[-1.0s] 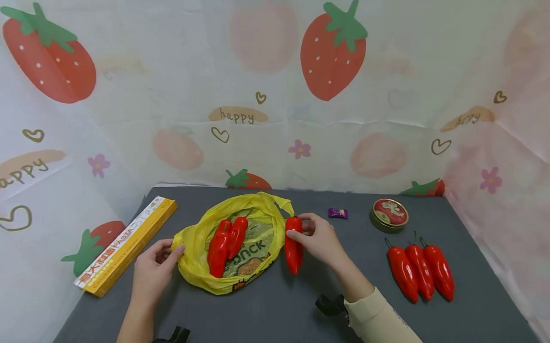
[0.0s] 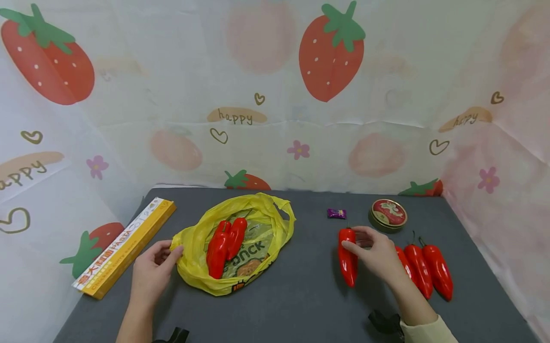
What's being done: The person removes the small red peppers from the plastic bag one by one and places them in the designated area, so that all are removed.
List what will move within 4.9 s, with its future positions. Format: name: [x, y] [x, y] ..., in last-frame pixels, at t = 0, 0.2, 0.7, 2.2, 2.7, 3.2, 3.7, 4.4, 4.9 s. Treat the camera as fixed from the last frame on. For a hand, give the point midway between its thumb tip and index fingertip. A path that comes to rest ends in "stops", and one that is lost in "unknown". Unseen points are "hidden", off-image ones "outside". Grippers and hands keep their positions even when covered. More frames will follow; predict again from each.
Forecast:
small red pepper: [348, 257] [360, 259] [382, 267] [387, 276] stops
right hand: [339, 231] [349, 232] [367, 241] [361, 240] [331, 226] [297, 222] [269, 217] [232, 224] [222, 233]

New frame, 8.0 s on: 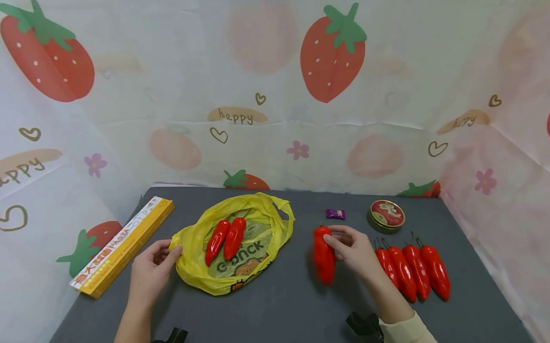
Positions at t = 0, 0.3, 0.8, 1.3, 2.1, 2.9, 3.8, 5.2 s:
small red pepper: [324, 255] [341, 257] [361, 266] [367, 273] [369, 278] hidden [371, 279] [371, 279]
right hand: [320, 227] [334, 230] [350, 238] [354, 245] [353, 246] [315, 231] [277, 218] [236, 218]

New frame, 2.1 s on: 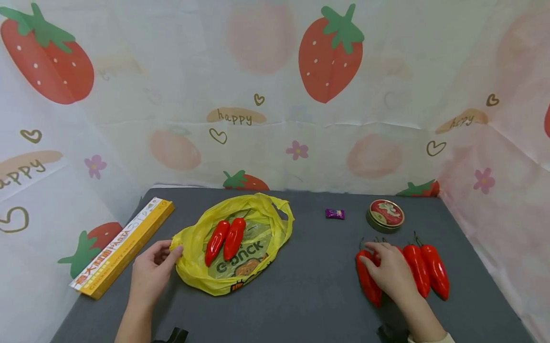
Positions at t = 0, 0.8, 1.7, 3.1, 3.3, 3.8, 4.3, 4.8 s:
small red pepper: [234, 239] [234, 239] [234, 239] [233, 239] [233, 239] [234, 243] [237, 238] [259, 241]
right hand: [352, 246] [314, 231] [276, 218] [236, 219] [234, 223] [236, 223] [239, 213] [254, 212]

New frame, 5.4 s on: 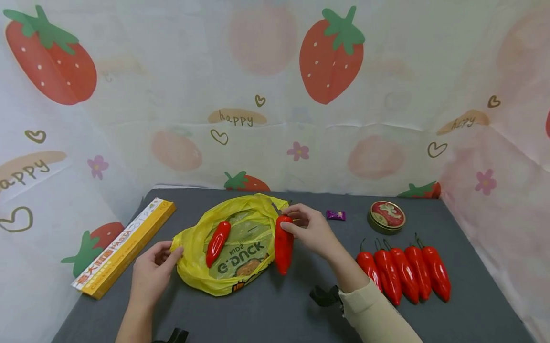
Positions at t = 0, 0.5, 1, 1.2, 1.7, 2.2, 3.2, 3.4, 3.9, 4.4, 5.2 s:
small red pepper: [284, 245] [305, 246] [330, 254] [339, 257] [351, 269] [352, 273] [346, 272] stops
right hand: [278, 215] [302, 218] [327, 221] [333, 226] [340, 238] [341, 244] [328, 235] [319, 232] [299, 225] [280, 220] [241, 213]

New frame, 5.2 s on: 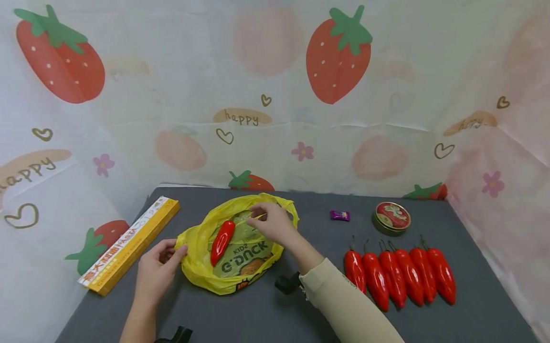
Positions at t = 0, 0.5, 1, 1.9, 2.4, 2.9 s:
small red pepper: [223, 242] [223, 242] [221, 243] [236, 240] [270, 246] [313, 259]
right hand: [246, 213] [232, 212] [225, 219] [235, 214] [267, 218] [305, 231]

